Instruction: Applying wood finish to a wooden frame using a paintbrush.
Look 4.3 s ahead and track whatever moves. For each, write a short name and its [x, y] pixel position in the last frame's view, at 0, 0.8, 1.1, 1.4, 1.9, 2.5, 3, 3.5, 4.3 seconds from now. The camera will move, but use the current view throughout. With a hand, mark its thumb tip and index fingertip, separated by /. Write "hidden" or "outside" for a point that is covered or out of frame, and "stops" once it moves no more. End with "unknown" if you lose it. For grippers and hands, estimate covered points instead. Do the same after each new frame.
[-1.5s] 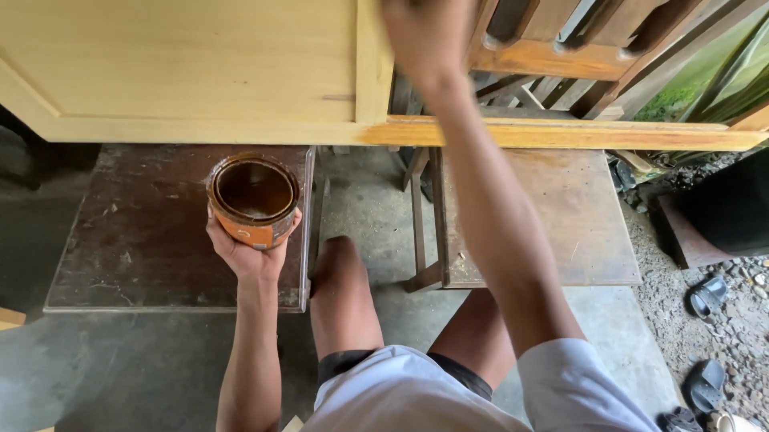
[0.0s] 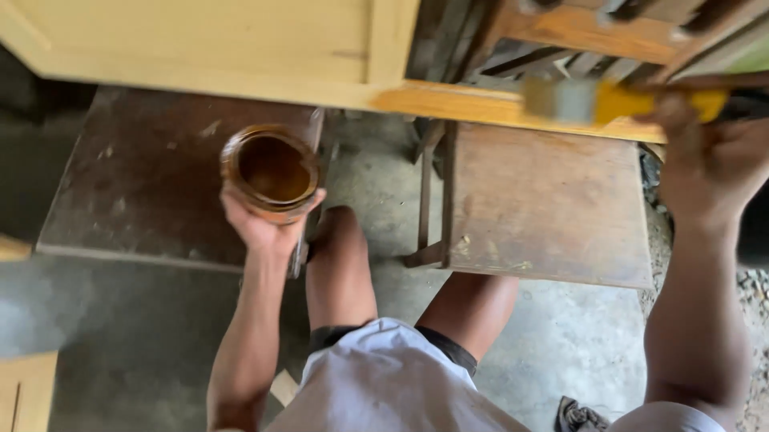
orange can of wood finish: [272, 174] [360, 241] [361, 240] [354, 213] [335, 201] [261, 197] [250, 187] [250, 190] [251, 194]
yellow-handled paintbrush: [637, 102] [389, 229] [390, 225] [421, 195] [428, 73] [384, 123] [412, 37] [394, 83] hidden
left hand: [230, 183]/[263, 149] [314, 226]/[331, 205] [312, 225]/[331, 204] [308, 209]/[322, 198] [282, 201]/[315, 182] [204, 206]/[235, 174] [197, 200]/[226, 169] [196, 202]/[224, 173] [202, 206]/[224, 178]
right hand: [675, 94]/[663, 98] [379, 234]/[389, 211] [391, 221]/[393, 207] [458, 177]/[453, 184] [439, 82]/[452, 82] [405, 125]/[373, 120] [440, 47]/[405, 44] [394, 84]/[392, 73] unknown

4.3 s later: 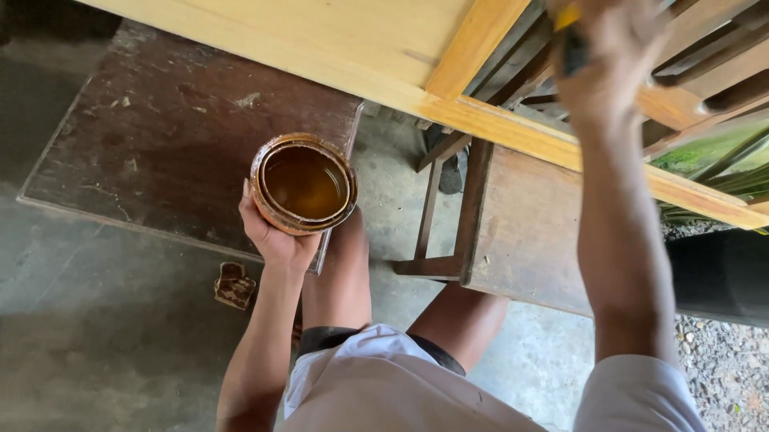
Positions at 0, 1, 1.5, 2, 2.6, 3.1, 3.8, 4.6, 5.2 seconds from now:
orange can of wood finish: [303, 185] [300, 186] [294, 185] [281, 179] [297, 175] [296, 171] [195, 130] [162, 148] [199, 163]
yellow-handled paintbrush: hidden [474, 85] [439, 153] [475, 154] [514, 154] [477, 187] [423, 208] [161, 108] [154, 112]
left hand: [249, 188]/[276, 162] [245, 187]/[266, 160] [243, 192]/[266, 160] [252, 179]/[288, 152] [277, 189]/[288, 158] [254, 181]/[270, 154] [120, 123]/[152, 104] [99, 122]/[139, 105] [141, 135]/[170, 115]

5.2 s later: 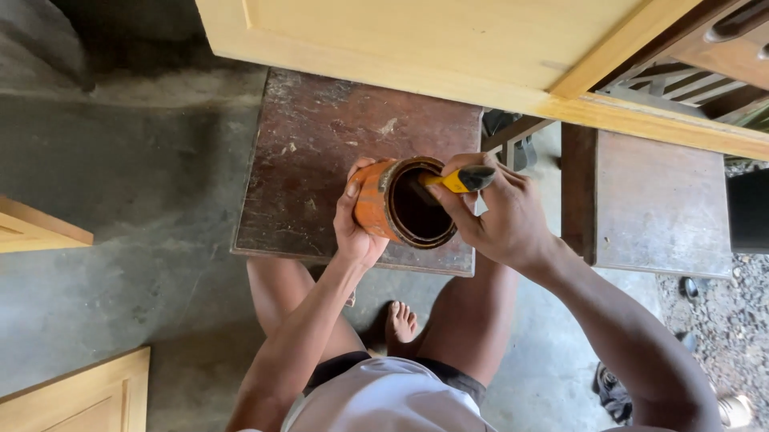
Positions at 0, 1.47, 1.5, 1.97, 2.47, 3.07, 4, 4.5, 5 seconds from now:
orange can of wood finish: [406, 202] [357, 175] [351, 175] [295, 192] [292, 193] [304, 191] [291, 181] [293, 177] [311, 165]
yellow-handled paintbrush: [447, 181] [473, 165] [489, 153] outside outside outside outside outside [454, 38]
left hand: [356, 185]/[372, 163] [325, 180]/[356, 154] [321, 180]/[350, 156] [263, 221]/[291, 159] [257, 216]/[288, 158] [277, 217]/[298, 161] [257, 194]/[277, 150] [254, 188]/[286, 141] [251, 161]/[282, 142]
right hand: [438, 183]/[445, 172] [490, 178]/[497, 176] [508, 165]/[516, 164] outside outside outside outside outside [429, 47]/[442, 18]

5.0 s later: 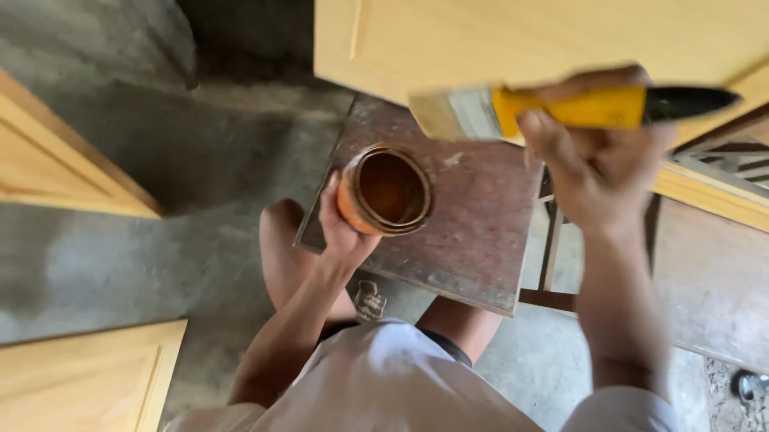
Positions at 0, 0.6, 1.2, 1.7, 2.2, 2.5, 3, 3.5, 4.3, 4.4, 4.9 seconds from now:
orange can of wood finish: [384, 190] [397, 219] [382, 205] [375, 185] [295, 173] [249, 177] [224, 173] [222, 180] [231, 183] [228, 186] [232, 192]
yellow-handled paintbrush: [559, 108] [427, 203] [476, 196] [534, 150] outside outside outside outside outside outside outside
left hand: [334, 178]/[363, 165] [353, 196]/[374, 175] [337, 190]/[364, 169] [334, 177]/[370, 159] [242, 163]/[277, 148] [194, 166]/[227, 152] [169, 162]/[199, 152] [166, 171]/[198, 158] [174, 172]/[209, 163] [173, 173]/[205, 167] [175, 179]/[212, 169]
right hand: [534, 112]/[551, 91] [422, 217]/[424, 193] [483, 191]/[486, 186] [555, 168]/[544, 185] outside outside outside outside outside outside outside

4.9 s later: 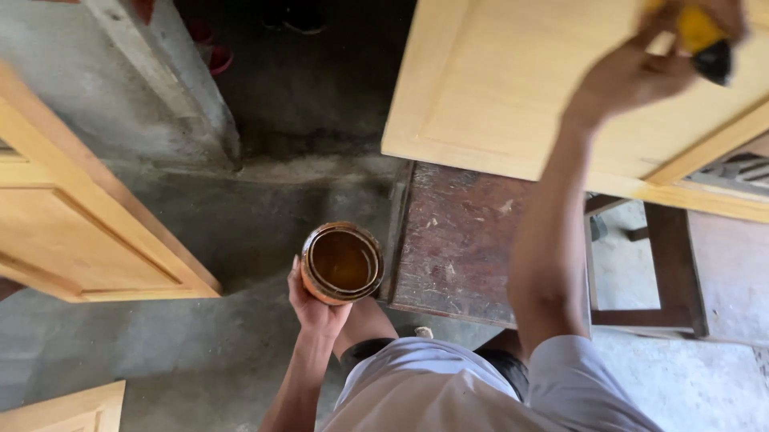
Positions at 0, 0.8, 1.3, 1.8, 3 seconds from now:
orange can of wood finish: [341, 263] [351, 263] [382, 255] [440, 238] [483, 250]
yellow-handled paintbrush: [694, 26] [728, 85] hidden hidden [523, 236]
left hand: [296, 260]/[321, 245] [312, 258]/[332, 243] [350, 254]/[375, 229] [414, 241]/[431, 212] [442, 235]/[455, 220]
right hand: [668, 11]/[723, 19] [704, 89]/[713, 67] [702, 58]/[715, 62] outside [515, 244]/[521, 228]

